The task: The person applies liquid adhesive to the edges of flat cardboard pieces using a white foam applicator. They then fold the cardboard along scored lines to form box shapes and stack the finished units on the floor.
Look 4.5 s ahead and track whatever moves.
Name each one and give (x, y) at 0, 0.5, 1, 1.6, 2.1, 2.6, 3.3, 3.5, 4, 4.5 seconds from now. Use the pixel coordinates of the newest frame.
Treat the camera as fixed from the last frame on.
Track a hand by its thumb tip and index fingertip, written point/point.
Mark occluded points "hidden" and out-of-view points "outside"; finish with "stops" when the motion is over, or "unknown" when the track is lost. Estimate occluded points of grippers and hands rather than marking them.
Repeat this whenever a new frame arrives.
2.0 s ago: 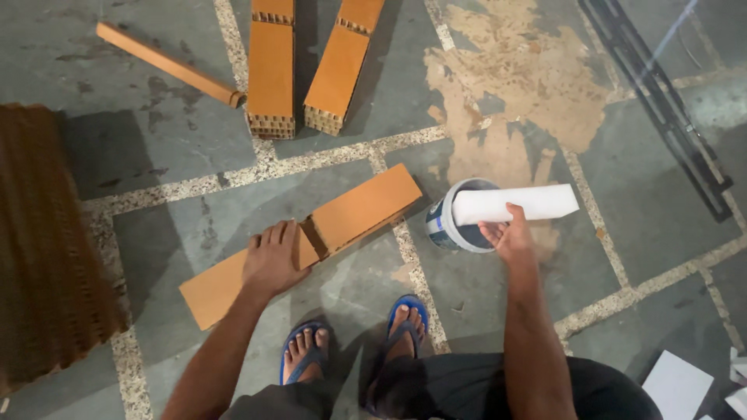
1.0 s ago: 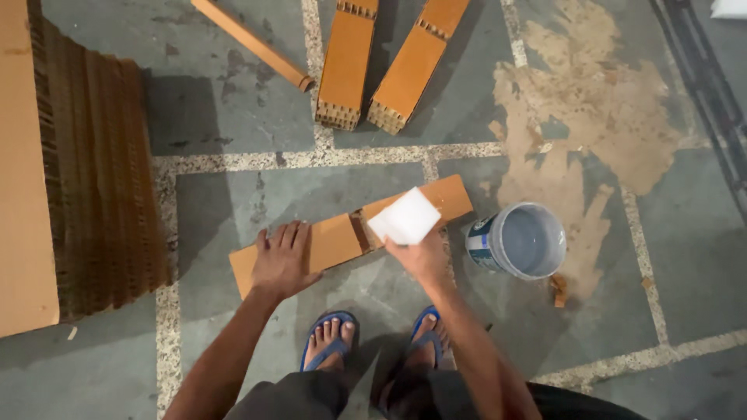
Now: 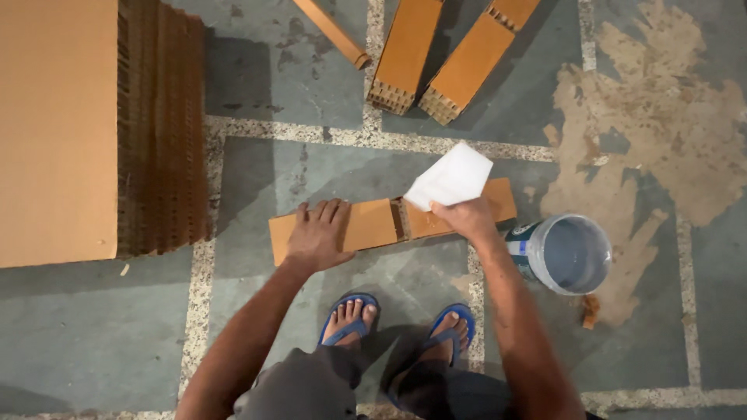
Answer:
white foam applicator: (451, 178) (500, 228) (420, 209) (548, 191) (488, 233) (479, 205) (538, 191) (532, 173) (460, 182) (543, 179)
notched honeycomb cardboard block: (398, 219) (399, 219) (396, 218) (397, 218) (399, 220) (399, 220) (379, 226) stops
left hand: (352, 256)/(344, 203) (353, 255)/(346, 202) (335, 229)/(303, 186) (340, 259)/(331, 206) (338, 259)/(331, 207) (339, 260)/(330, 209) (318, 270)/(307, 220) stops
right hand: (433, 204)/(438, 188) (476, 252)/(481, 221) (400, 224)/(401, 207) (511, 206)/(522, 197) (469, 253)/(474, 229) (461, 229)/(470, 204) (507, 202)/(527, 195) (501, 193)/(521, 185) (439, 207)/(445, 189) (512, 203)/(519, 192)

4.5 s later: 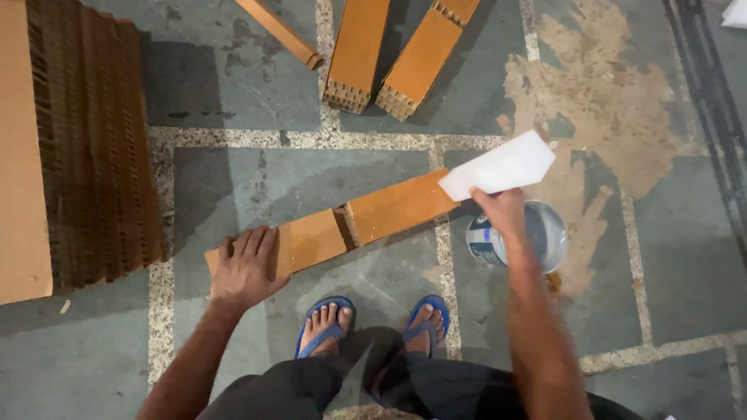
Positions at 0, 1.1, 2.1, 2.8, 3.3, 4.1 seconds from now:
white foam applicator: (498, 167) (398, 240) (385, 175) (404, 221) (484, 193) (589, 221)
left hand: (287, 278)/(270, 228) (287, 279)/(270, 229) (285, 280)/(271, 230) (286, 279)/(270, 230) (288, 278)/(269, 228) (253, 289)/(244, 236)
right hand: (472, 193)/(478, 182) (386, 263)/(390, 236) (371, 206)/(379, 190) (385, 241)/(385, 222) (458, 215)/(462, 200) (555, 232)/(569, 223)

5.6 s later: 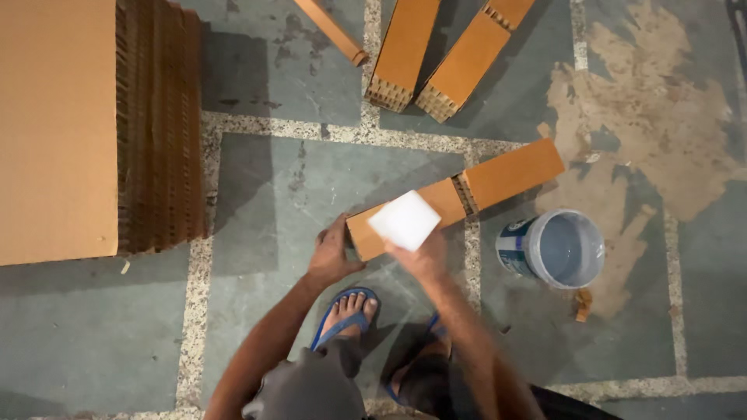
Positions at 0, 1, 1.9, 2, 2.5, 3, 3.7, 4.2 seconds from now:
white foam applicator: (404, 222) (402, 188) (500, 188) (483, 203) (491, 214) (461, 166) (494, 204) (495, 186)
right hand: (386, 238)/(388, 221) (388, 215)/(393, 200) (470, 211)/(473, 195) (458, 211)/(460, 194) (460, 223)/(470, 214) (438, 192)/(446, 177) (474, 222)/(479, 197) (474, 211)/(483, 190)

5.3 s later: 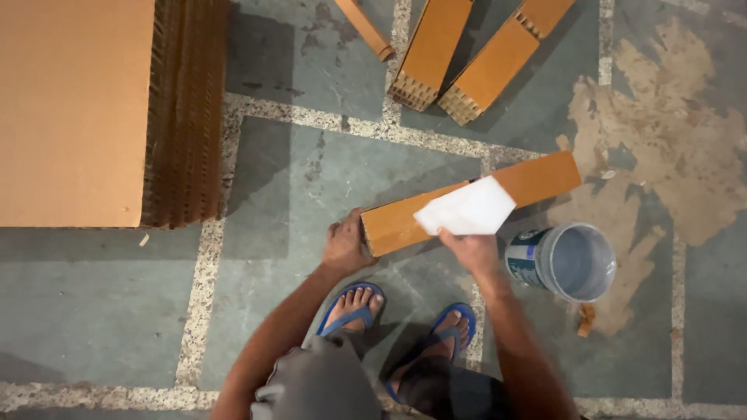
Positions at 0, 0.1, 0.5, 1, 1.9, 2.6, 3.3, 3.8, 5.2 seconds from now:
white foam applicator: (466, 209) (443, 229) (438, 226) (452, 256) (512, 169) (506, 168) (431, 217) (445, 239) (638, 278)
notched honeycomb cardboard block: (476, 202) (478, 198) (478, 199) (478, 198) (475, 200) (475, 200) (478, 200) (480, 199) (449, 214)
left hand: (379, 255)/(365, 208) (378, 255)/(363, 208) (379, 253)/(366, 208) (377, 256)/(360, 207) (376, 258)/(363, 208) (378, 257)/(367, 208) (377, 258)/(363, 209) (384, 252)/(373, 212) (360, 241)/(332, 156)
right hand: (438, 227)/(440, 211) (426, 244)/(426, 228) (417, 240)/(419, 222) (433, 270)/(436, 246) (479, 194)/(491, 185) (467, 197)/(474, 183) (405, 235)/(410, 217) (420, 265)/(422, 240) (616, 249)/(634, 244)

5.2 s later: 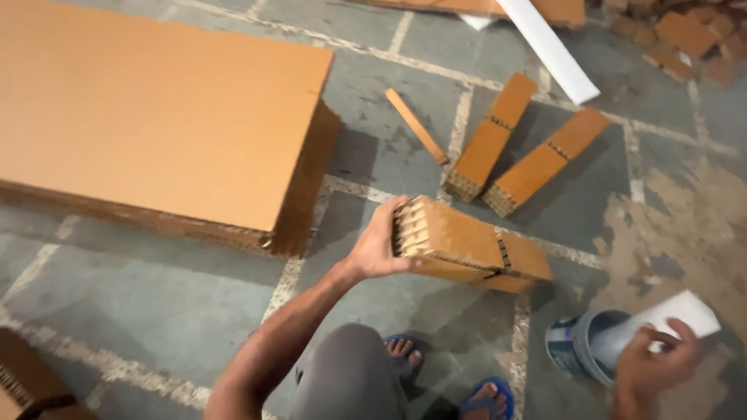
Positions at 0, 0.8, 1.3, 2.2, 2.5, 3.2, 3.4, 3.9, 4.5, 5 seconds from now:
white foam applicator: (654, 331) outside hidden hidden hidden hidden hidden hidden hidden hidden
notched honeycomb cardboard block: (484, 251) (231, 177) (139, 41) outside outside (281, 55) (275, 84) (268, 112) (273, 116) (286, 110)
left hand: (415, 264)/(405, 201) outside unknown
right hand: (651, 331)/(668, 327) (405, 250)/(412, 241) (336, 145)/(339, 143) (302, 79)/(304, 68) outside outside outside (323, 5)/(318, 24) (338, 15)/(333, 29) (344, 53)/(336, 48)

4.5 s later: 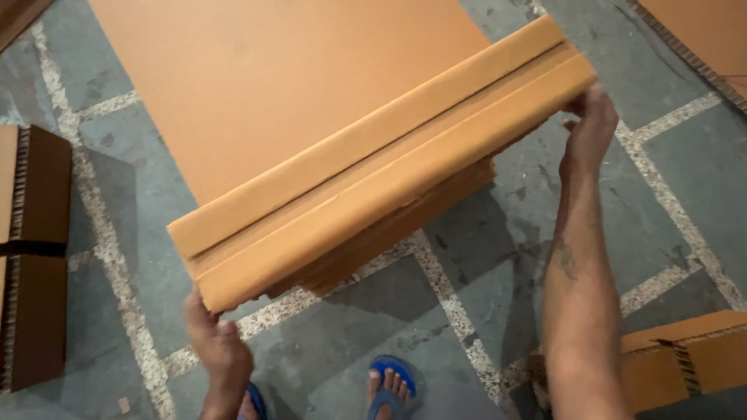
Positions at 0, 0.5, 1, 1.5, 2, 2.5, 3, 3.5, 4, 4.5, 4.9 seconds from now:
notched honeycomb cardboard block: (391, 169) (432, 152) (428, 149) (405, 166) (389, 179) (405, 166) (420, 151) (422, 154) (423, 153) (309, 180) (309, 180)
left hand: (225, 323)/(206, 279) (264, 298)/(244, 281) (262, 300)/(247, 285) (264, 298)/(243, 291) (261, 297)/(245, 293) (261, 297)/(246, 292) (264, 295)/(250, 285) (266, 295)/(247, 282) (262, 300)/(247, 291) (331, 366)/(313, 338) (464, 384)/(474, 347)
right hand: (601, 84)/(576, 90) (561, 119)/(558, 106) (559, 127)/(550, 131) (546, 116)/(545, 114) (544, 119)/(540, 113) (545, 117)/(545, 111) (545, 137)/(541, 126) unknown

